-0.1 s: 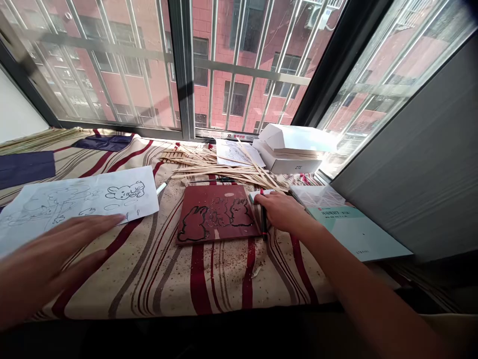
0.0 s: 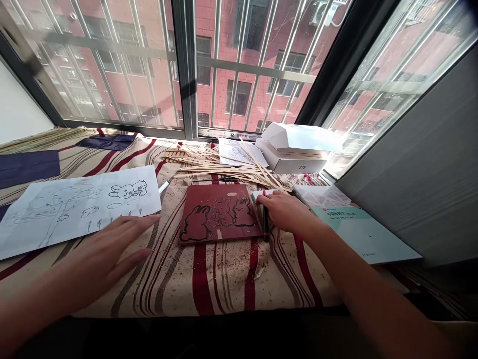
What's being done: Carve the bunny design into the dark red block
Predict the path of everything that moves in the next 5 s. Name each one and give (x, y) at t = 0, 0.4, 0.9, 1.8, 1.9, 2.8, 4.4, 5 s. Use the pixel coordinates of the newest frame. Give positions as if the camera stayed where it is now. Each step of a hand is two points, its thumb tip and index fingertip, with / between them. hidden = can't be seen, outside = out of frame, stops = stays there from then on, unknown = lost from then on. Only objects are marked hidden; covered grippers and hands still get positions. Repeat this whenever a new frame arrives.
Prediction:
red and black pen: (266, 217) (266, 223) (261, 230) (268, 237) (269, 238) (277, 237) (301, 232) (299, 211)
white sheet with bunny and tree drawing: (78, 207) (78, 207) (78, 207) (81, 208) (85, 208) (67, 154) (57, 90) (227, 212)
right hand: (272, 208)/(260, 206) (270, 212)/(256, 210) (267, 215)/(251, 211) (271, 225)/(260, 220) (271, 224)/(261, 219) (273, 227)/(263, 220) (277, 213)/(270, 215) (270, 203)/(282, 202)

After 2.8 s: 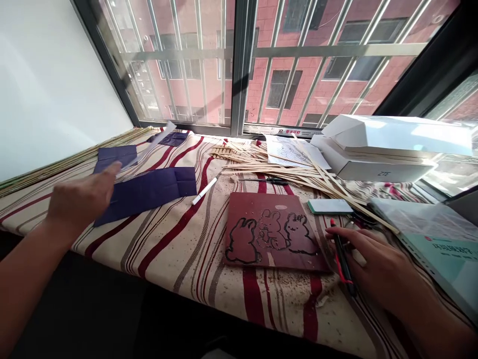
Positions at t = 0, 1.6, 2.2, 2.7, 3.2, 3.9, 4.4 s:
red and black pen: (342, 257) (401, 265) (390, 233) (430, 240) (297, 254) (331, 260) (280, 271)
white sheet with bunny and tree drawing: (146, 148) (156, 94) (284, 217) (287, 220) (286, 220) (289, 207) (276, 226)
left hand: (112, 179)/(114, 169) (173, 163)/(175, 158) (276, 254)/(278, 240) (242, 249)/(251, 237) (251, 254)/(252, 239) (255, 274)/(256, 232) (225, 231)/(232, 216)
right hand: (337, 244)/(323, 233) (353, 230)/(341, 230) (340, 215)/(355, 215) (361, 231)/(395, 221) (280, 250)/(275, 241) (311, 233)/(301, 225) (284, 247)/(260, 240)

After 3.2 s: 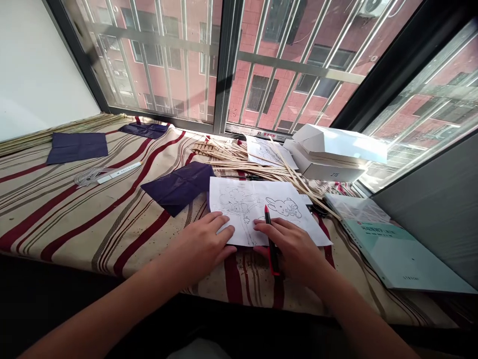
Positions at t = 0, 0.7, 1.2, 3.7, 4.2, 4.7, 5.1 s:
red and black pen: (271, 240) (296, 240) (257, 254) (282, 189) (282, 199) (283, 203) (283, 206)
white sheet with bunny and tree drawing: (263, 210) (276, 197) (263, 217) hidden (123, 166) stops
long dark blue carbon paper: (178, 186) (178, 186) (178, 186) (178, 186) (178, 186) (176, 180) (184, 175)
dark red carving block: (252, 221) (252, 221) (252, 221) (252, 221) (244, 223) (245, 232) (247, 233)
left hand: (232, 244)/(233, 230) (235, 261)/(236, 224) (207, 225)/(214, 210) unknown
right hand: (257, 239)/(253, 230) (283, 221)/(275, 214) (261, 235)/(240, 231) (286, 188)/(271, 188) (280, 185)/(267, 185) (211, 177)/(211, 173) (234, 179)/(238, 173)

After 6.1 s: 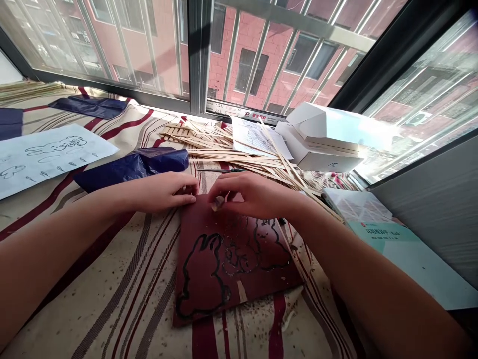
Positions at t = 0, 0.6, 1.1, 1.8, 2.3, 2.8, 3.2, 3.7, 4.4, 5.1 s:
small whitish eraser piece: (217, 204) (216, 216) (217, 216) (215, 213) (217, 215) (208, 209) (211, 209) (241, 190) (225, 202) (227, 208)
left hand: (197, 198)/(191, 201) (196, 199)/(192, 199) (196, 199)/(193, 200) (196, 198)/(194, 198) (197, 199)/(195, 198) (198, 199)/(198, 198) (199, 198)/(199, 197) (198, 199)/(195, 197) (200, 200)/(200, 196) (201, 200)/(205, 195)
right hand: (221, 205)/(209, 210) (216, 215)/(217, 225) (215, 214)/(220, 223) (217, 211)/(219, 220) (215, 211)/(216, 220) (210, 208)/(208, 216) (209, 204)/(205, 211) (243, 190)/(232, 188) (227, 202)/(224, 208) (228, 205)/(228, 213)

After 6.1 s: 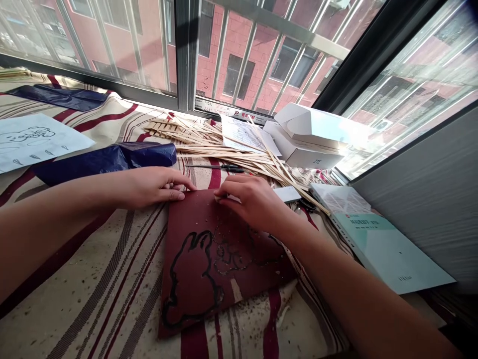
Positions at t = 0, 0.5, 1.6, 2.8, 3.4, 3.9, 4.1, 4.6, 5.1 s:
small whitish eraser piece: (218, 198) (234, 189) (233, 204) (228, 206) (220, 208) (221, 211) (213, 207) (210, 206) (229, 199)
right hand: (220, 196)/(218, 204) (237, 187)/(232, 191) (229, 202)/(228, 208) (222, 204)/(222, 210) (219, 206)/(217, 213) (215, 207)/(215, 213) (215, 205)/(214, 212) (219, 202)/(218, 210) (231, 195)/(229, 200)

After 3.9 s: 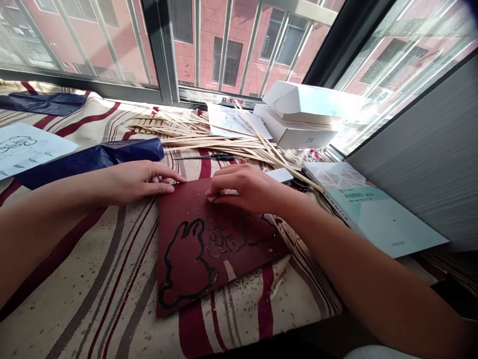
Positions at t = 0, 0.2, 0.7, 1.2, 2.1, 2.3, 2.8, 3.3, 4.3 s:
small whitish eraser piece: (211, 199) (203, 197) (200, 196) (219, 187) (222, 187) (216, 198) (219, 199) (230, 190) (230, 201)
left hand: (180, 187)/(181, 183) (181, 187)/(183, 183) (183, 187)/(182, 184) (181, 182)/(183, 184) (180, 188)/(185, 185) (180, 189)/(186, 186) (190, 184)/(195, 183) (196, 184)/(201, 186) (197, 188)/(202, 187)
right hand: (205, 196)/(206, 202) (205, 195)/(205, 201) (210, 191)/(209, 199) (220, 183)/(218, 188) (224, 190)/(224, 195) (222, 190)/(221, 195) (222, 192)/(221, 198) (225, 195)/(230, 201) (233, 198)/(236, 204)

